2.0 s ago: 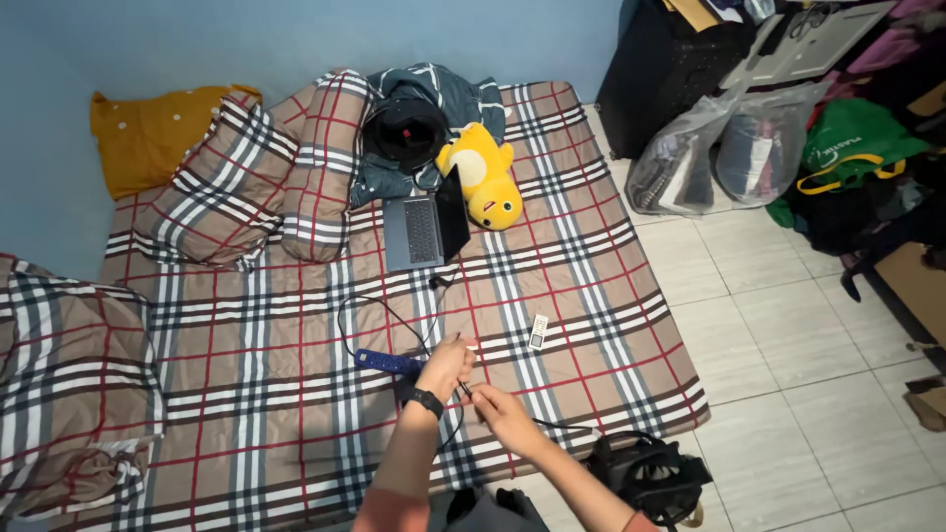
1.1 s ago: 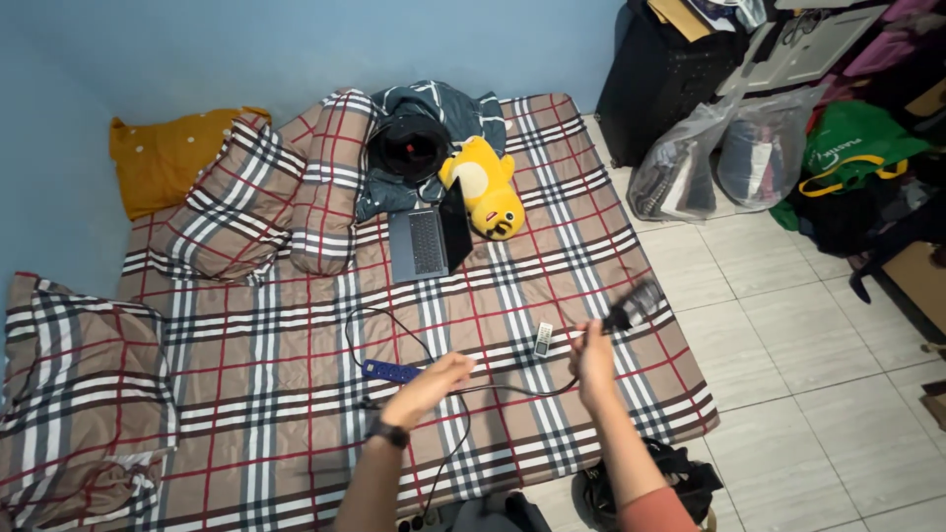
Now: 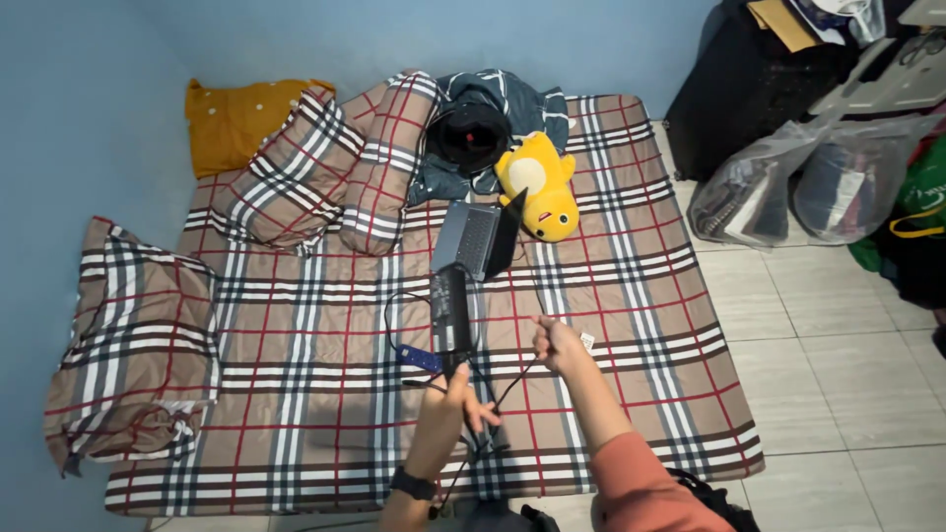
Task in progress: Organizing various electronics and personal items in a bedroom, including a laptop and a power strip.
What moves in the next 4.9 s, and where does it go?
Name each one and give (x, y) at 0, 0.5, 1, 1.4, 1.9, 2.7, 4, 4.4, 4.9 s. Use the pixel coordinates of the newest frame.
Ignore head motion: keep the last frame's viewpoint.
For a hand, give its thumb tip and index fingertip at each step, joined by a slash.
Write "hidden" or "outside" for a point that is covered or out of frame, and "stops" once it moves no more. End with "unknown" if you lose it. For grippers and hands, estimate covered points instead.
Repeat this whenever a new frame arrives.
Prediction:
black laptop charger with cables and strap: (452, 318) (480, 343) (501, 352) (513, 400) (416, 372) (450, 382) (545, 280) (652, 223) (738, 216)
open gray laptop: (482, 241) (490, 263) (495, 281) (480, 296) (476, 307) stops
left hand: (459, 363)/(472, 399) (484, 365)/(491, 368) (502, 390)/(498, 404) (497, 436)/(480, 454) (426, 410)/(428, 430) (449, 405)/(448, 416) (506, 335)/(515, 317) (552, 340)/(534, 305) (552, 343)/(565, 318)
right hand: (540, 314)/(536, 322) (539, 430)/(527, 426) (539, 451)/(530, 462) (495, 395)/(494, 401) (519, 391)/(520, 402) (486, 356)/(492, 360) (545, 263)/(528, 257) (655, 211)/(640, 185) (770, 202)/(744, 168)

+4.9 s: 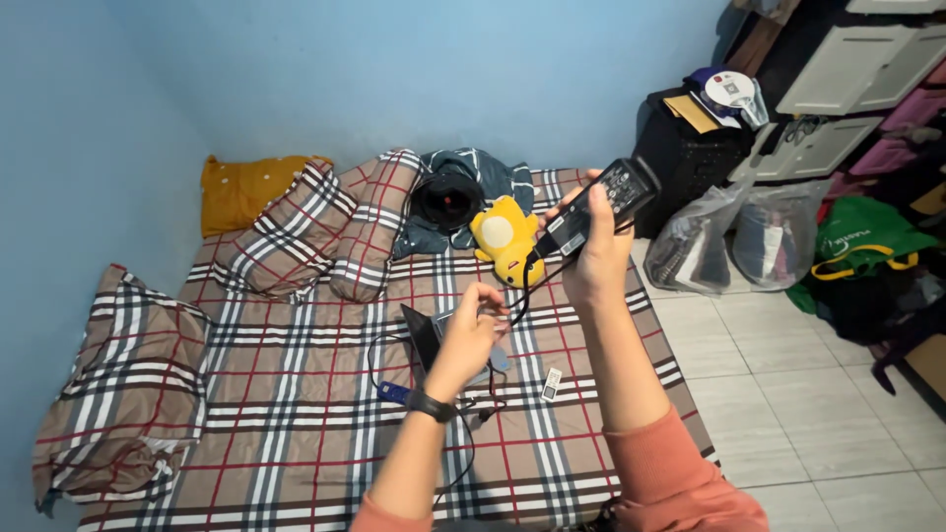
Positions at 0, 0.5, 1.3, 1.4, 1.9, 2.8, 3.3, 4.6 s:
black laptop charger with cables and strap: (599, 208) (605, 223) (533, 324) (506, 334) (528, 359) (504, 340) (484, 343) (475, 261)
left hand: (492, 322)/(500, 301) (566, 328)/(533, 271) (537, 260)/(547, 263) (543, 261)/(551, 266) (533, 262)/(508, 257) (468, 310)/(437, 268) (482, 364)/(479, 343) (501, 293)/(494, 290)
right hand: (597, 187)/(590, 173) (604, 202)/(591, 187) (582, 329)/(579, 331) (553, 323)/(567, 293) (489, 329)/(508, 317) (507, 348)/(481, 315) (482, 353)/(469, 307) (494, 209)/(481, 210)

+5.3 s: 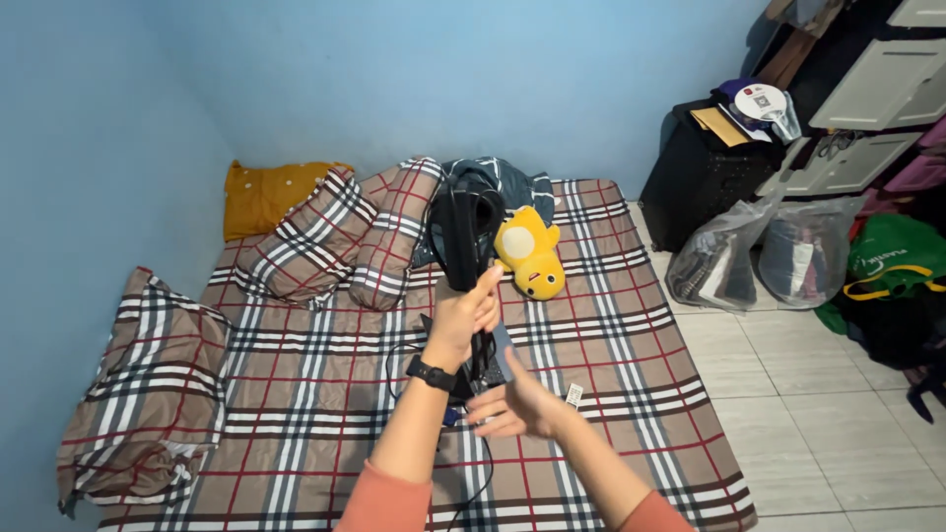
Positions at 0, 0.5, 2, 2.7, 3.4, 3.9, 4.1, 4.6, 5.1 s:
black laptop charger with cables and strap: (464, 259) (398, 280) (469, 299) (464, 305) (422, 285) (418, 282) (403, 286) (405, 295) (443, 296)
left hand: (496, 271)/(490, 295) (439, 295)/(433, 328) (481, 330)/(484, 327) (487, 334)/(489, 319) (456, 295)/(453, 283) (460, 291)/(456, 279) (439, 296)/(437, 280) (437, 297)/(441, 298) (479, 303)/(480, 295)
right hand: (512, 345)/(485, 412) (514, 319)/(505, 319) (489, 339)/(483, 337) (526, 272)/(507, 264) (502, 343)/(521, 339) (462, 363)/(440, 388) (504, 317)/(487, 322) (563, 255)/(545, 259) (497, 317)/(490, 291)

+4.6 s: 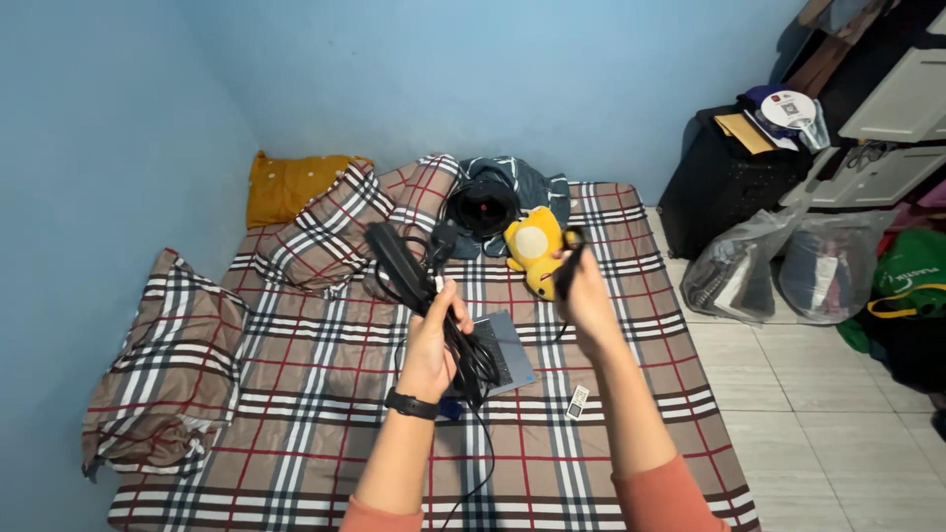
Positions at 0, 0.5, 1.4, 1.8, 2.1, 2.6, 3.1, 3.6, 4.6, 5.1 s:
black laptop charger with cables and strap: (418, 285) (456, 288) (423, 292) (432, 293) (457, 295) (463, 297) (458, 303) (463, 308) (443, 309) (438, 303)
left hand: (449, 289)/(453, 290) (490, 297)/(492, 289) (457, 291)/(455, 287) (467, 299)/(462, 295) (508, 321)/(496, 309) (503, 322)/(500, 320) (507, 320)/(499, 316) (499, 320)/(496, 323) (473, 313)/(473, 314) (471, 299)/(469, 299)
right hand: (576, 254)/(559, 257) (507, 311)/(502, 286) (510, 365)/(491, 322) (535, 312)/(528, 296) (520, 302)/(510, 272) (505, 314)/(513, 299) (542, 295)/(541, 296) (612, 234)/(599, 230) (635, 241)/(633, 222) (524, 345)/(523, 296)

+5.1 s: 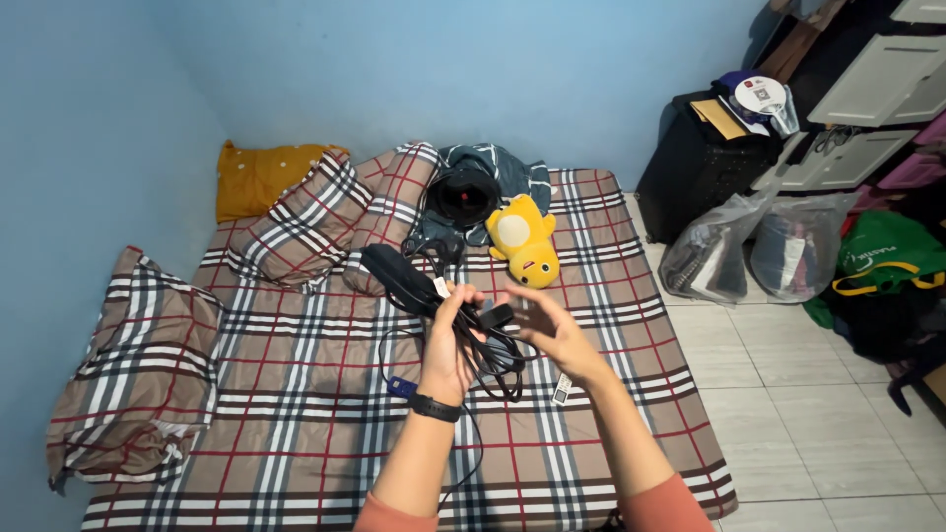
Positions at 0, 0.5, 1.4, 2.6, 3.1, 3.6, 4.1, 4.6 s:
black laptop charger with cables and strap: (426, 296) (422, 300) (492, 364) (517, 348) (502, 327) (459, 369) (519, 383) (500, 380)
left hand: (460, 291)/(457, 291) (443, 285)/(458, 291) (504, 333)/(509, 321) (539, 337)/(544, 333) (519, 310)/(515, 310) (526, 353)/(508, 339) (546, 374)/(531, 393) (527, 354)/(514, 369)
right hand: (515, 335)/(512, 286) (486, 353)/(475, 342) (507, 308)/(496, 304) (518, 314)/(516, 303) (536, 315)/(539, 311) (529, 318)/(530, 323) (551, 339)/(536, 337) (523, 328)/(521, 324)

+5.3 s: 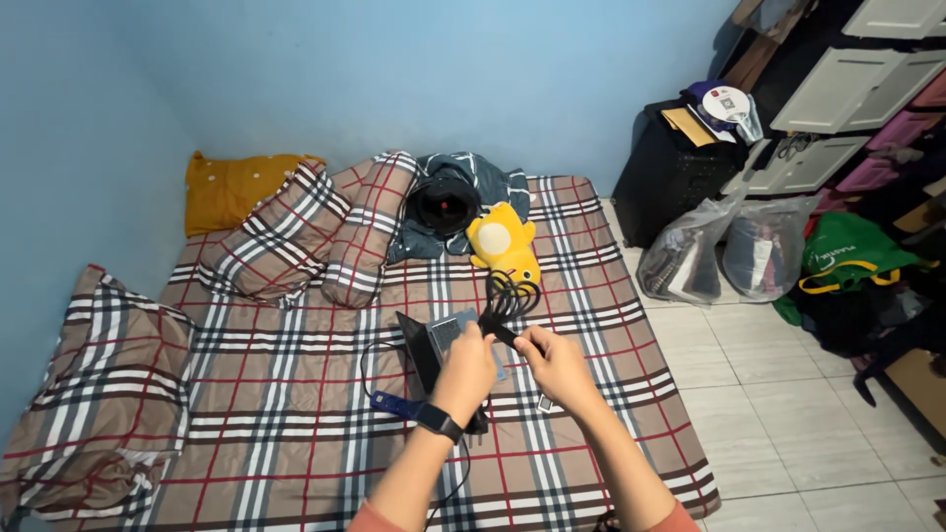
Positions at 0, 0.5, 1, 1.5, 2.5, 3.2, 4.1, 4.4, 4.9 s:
black laptop charger with cables and strap: (485, 347) (448, 402) (452, 382) (518, 387) (486, 365) (514, 353) (519, 406) (514, 431) (533, 450)
left hand: (490, 333)/(478, 337) (520, 380)/(511, 376) (520, 390)/(504, 384) (534, 393)/(518, 386) (498, 353)/(491, 348) (519, 406)/(497, 366) (521, 378)/(519, 382) (519, 411)/(518, 413) (495, 451)/(488, 445)
right hand: (517, 340)/(522, 348) (515, 341)/(518, 359) (537, 371)/(520, 367) (577, 360)/(552, 369) (509, 348)/(504, 344) (504, 357)/(504, 362) (513, 454)/(541, 408) (523, 473)/(537, 447) (538, 484)/(553, 475)

